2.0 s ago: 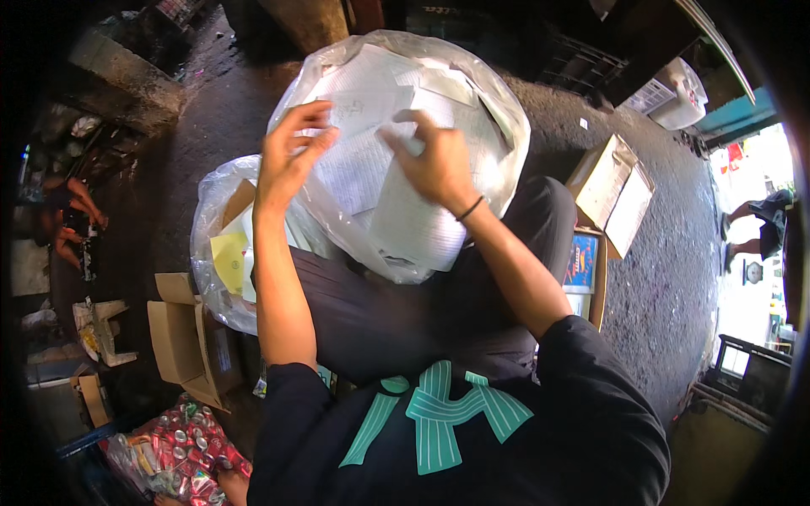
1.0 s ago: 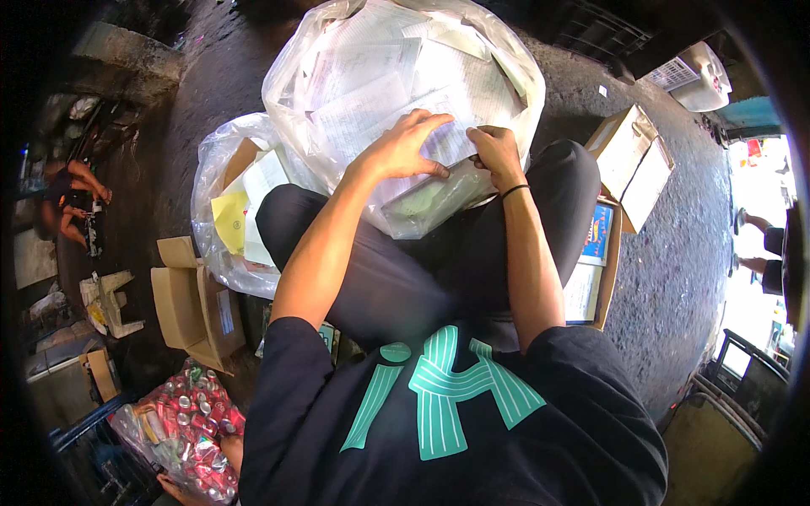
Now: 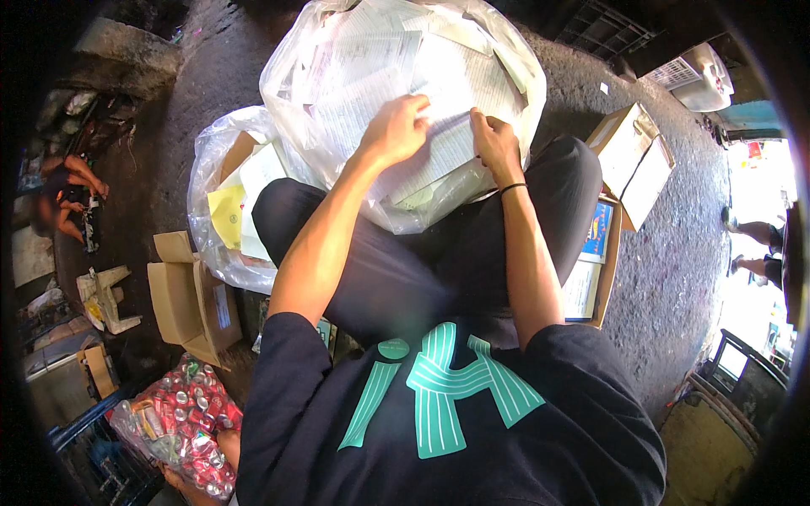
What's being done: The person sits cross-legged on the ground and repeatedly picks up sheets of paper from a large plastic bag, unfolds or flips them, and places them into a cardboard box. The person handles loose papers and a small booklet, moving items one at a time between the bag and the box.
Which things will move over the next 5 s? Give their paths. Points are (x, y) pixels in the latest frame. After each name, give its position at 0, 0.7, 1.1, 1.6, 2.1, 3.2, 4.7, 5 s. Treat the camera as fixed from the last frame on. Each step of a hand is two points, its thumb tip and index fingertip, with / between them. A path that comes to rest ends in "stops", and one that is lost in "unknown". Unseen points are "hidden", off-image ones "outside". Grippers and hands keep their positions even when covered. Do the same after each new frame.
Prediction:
stack of lined paper: (437, 142) (393, 134) (366, 160) (429, 188) (446, 172) (447, 132) (343, 177) (348, 178)
loose lined sheet: hidden hidden (357, 157) (350, 60) (368, 66) stops
left hand: (430, 122)/(427, 109) (363, 78)/(367, 51) (272, 86)/(280, 89) (347, 65)/(336, 42) (459, 182)/(446, 117) (420, 107)/(419, 106) (260, 151)/(269, 154) (278, 148)/(283, 151)
right hand: (473, 116)/(477, 130) (440, 119)/(451, 106) (449, 121)/(443, 115) (477, 97)/(470, 135) (475, 86)/(481, 111) (480, 95)/(475, 96) (412, 133)/(407, 130) (415, 132)/(418, 137)

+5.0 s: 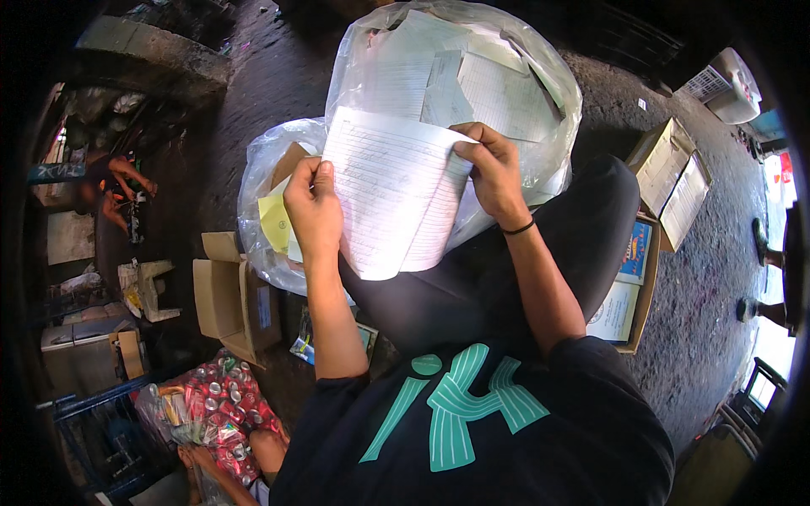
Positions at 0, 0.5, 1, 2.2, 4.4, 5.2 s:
stack of lined paper: (392, 192) (416, 218) (408, 231) (601, 141) hidden hidden
curled lined pages: hidden hidden (390, 250) (380, 34) hidden hidden
left hand: (326, 162)/(331, 165) (440, 164)/(429, 118) (434, 158)/(410, 148) (423, 50)/(436, 29) (395, 103)/(387, 82) (481, 181)/(471, 161)
right hand: (454, 150)/(457, 155) (460, 149)/(453, 150) (462, 148)/(463, 139) (671, 173)/(657, 170) (524, 91)/(544, 80) (553, 170)/(589, 147)

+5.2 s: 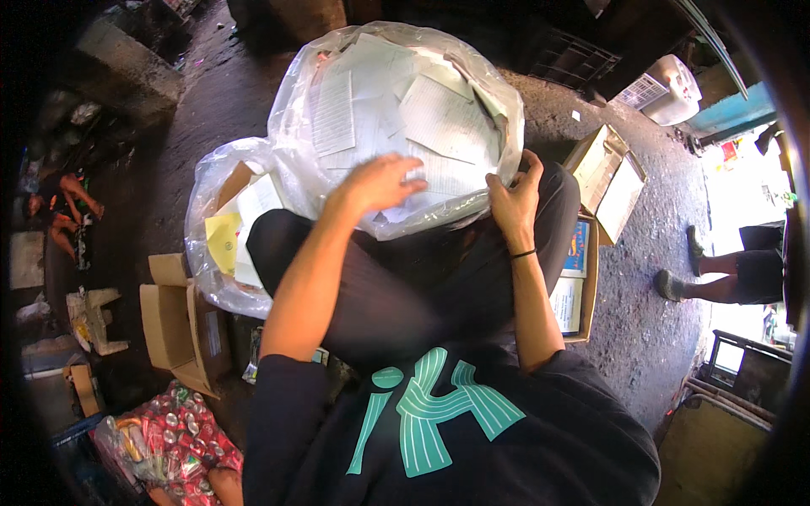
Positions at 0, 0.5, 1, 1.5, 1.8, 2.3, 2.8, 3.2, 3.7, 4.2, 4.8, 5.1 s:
pale green notebook with lined pages: hidden hidden (538, 306) (550, 320) (667, 290) (568, 35) (383, 92) (284, 61) (316, 90) (325, 116) (365, 103) (326, 171)
tan notebook with round seal: hidden hidden hidden hidden (634, 324) (590, 240) (522, 151) (463, 95) (735, 221) (586, 309) (595, 291) (595, 291)
left hand: (430, 192)/(419, 174) (429, 265)/(415, 233) (394, 270)/(390, 244) (351, 198)/(357, 173) (380, 174)/(389, 152) (411, 35)/(469, 49) (325, 69)/(351, 67) (226, 57)/(245, 50) (263, 75)/(272, 72) (258, 88)/(275, 95) (298, 58)/(335, 56) (335, 124)/(358, 127)
right hand: (497, 179)/(530, 157) (568, 224)/(581, 217) (555, 292)/(574, 301) (562, 332)/(569, 318) (677, 302)/(685, 298) (578, 50)/(599, 44) (417, 110)/(415, 111) (505, 86)/(492, 92) (688, 234)/(679, 230) (580, 329)/(588, 333) (403, 110)/(442, 52) (360, 169)/(436, 93)

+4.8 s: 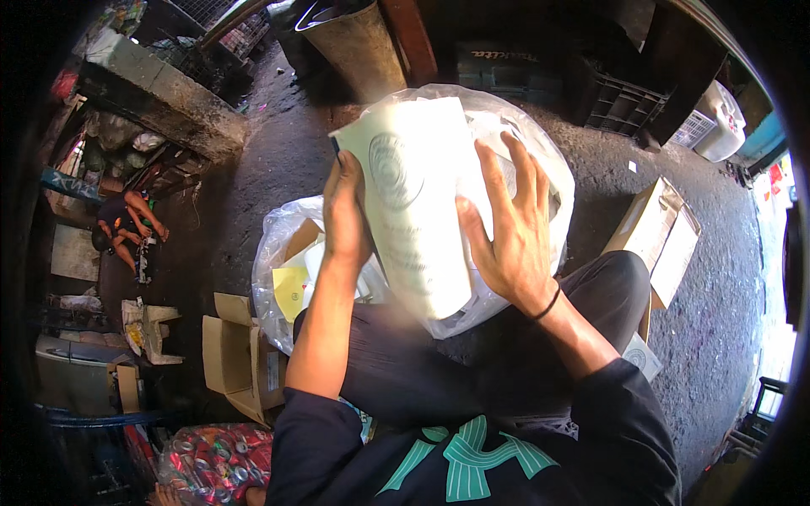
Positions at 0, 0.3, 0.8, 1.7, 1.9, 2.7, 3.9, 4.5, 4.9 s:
pale green notebook with lined pages: (411, 202) (379, 261) (414, 236) (456, 207) (457, 205) (463, 212) (464, 218) (472, 219) (467, 240)
left hand: (343, 153)/(379, 144) (387, 211)/(409, 211) (400, 210)/(415, 210) (438, 228)/(415, 205) (465, 241)/(462, 228) (348, 226)/(332, 203) (450, 211)/(436, 193) (472, 230)/(467, 196) (465, 201)/(464, 179)
right hand: (448, 211)/(482, 147) (410, 265)/(482, 178) (449, 227)/(489, 189) (468, 242)/(493, 217) (498, 209)/(487, 221) (459, 222)/(456, 223) (477, 232)/(482, 228) (490, 204)/(507, 181) (482, 194)/(493, 189)

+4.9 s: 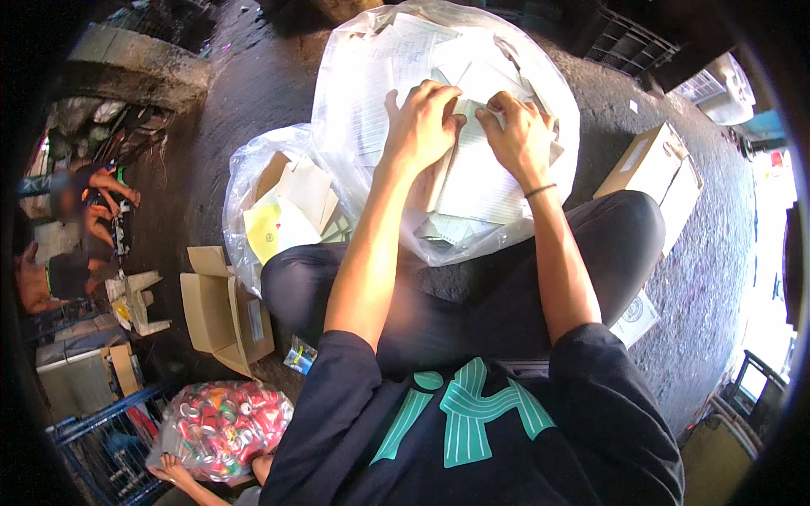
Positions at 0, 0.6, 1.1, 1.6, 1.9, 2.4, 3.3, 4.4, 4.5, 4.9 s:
pale green notebook with lined pages: (462, 162) (456, 154) (456, 155) (454, 144) (463, 144) (422, 149) (450, 189) (498, 170) (520, 154) (555, 93)
torn notebook cover: hidden hidden hidden hidden hidden (323, 155) (373, 280) (441, 287) (449, 279) (390, 128)
left hand: (460, 119)/(459, 94) (458, 113)/(458, 109) (438, 101)/(444, 105) (440, 101)/(440, 107) (434, 97)/(436, 104) (279, 73)/(282, 79) (429, 175)/(425, 164) (489, 198)/(474, 184) (485, 193)/(477, 180) (349, 148)/(339, 147)
right hand: (479, 112)/(492, 107) (485, 127)/(490, 127) (469, 139)/(475, 133) (469, 137)/(481, 94) (463, 133)/(481, 110) (453, 136)/(471, 126) (471, 157)/(469, 146) (475, 86)/(499, 91) (500, 59)/(512, 68) (571, 19)/(568, 17)

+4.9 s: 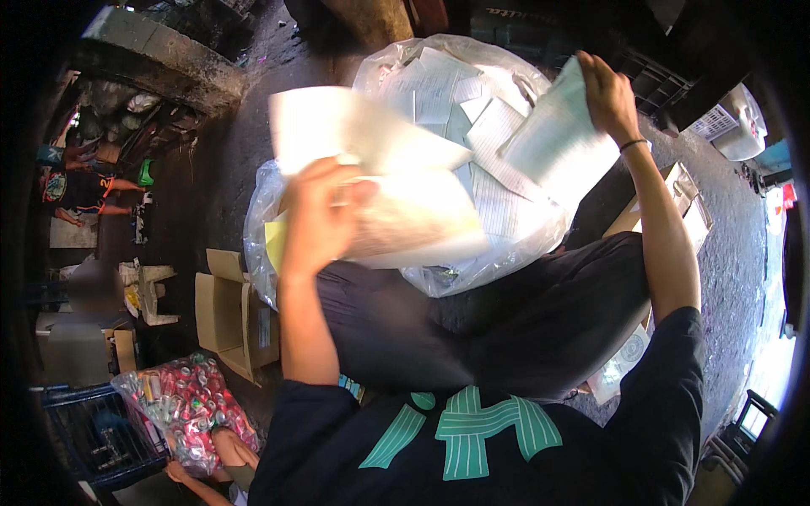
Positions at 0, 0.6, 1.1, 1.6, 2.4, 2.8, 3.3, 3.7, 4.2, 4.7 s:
pale green notebook with lined pages: (561, 137) (583, 138) (614, 136) (637, 156) (500, 175) (491, 210) (484, 184) (492, 217) (506, 181) (479, 151)
torn notebook cover: (380, 183) (287, 243) (290, 262) (295, 240) stops
left hand: (356, 185)/(348, 183) (298, 252)/(279, 249) (344, 248)/(325, 236) (337, 247)/(324, 244) (441, 171)/(432, 171) (337, 111)/(351, 125) (393, 163)/(389, 140) (472, 191)/(452, 195) (394, 165)/(392, 134) (418, 183)/(421, 162)
right hand: (579, 61)/(577, 59) (606, 65)/(606, 57) (650, 78)/(654, 69) (652, 101)/(657, 86) (560, 67)/(568, 100) (497, 122)/(506, 126) (521, 69)/(528, 90) (513, 103)/(523, 114) (552, 72)/(561, 90) (559, 152)/(497, 135)

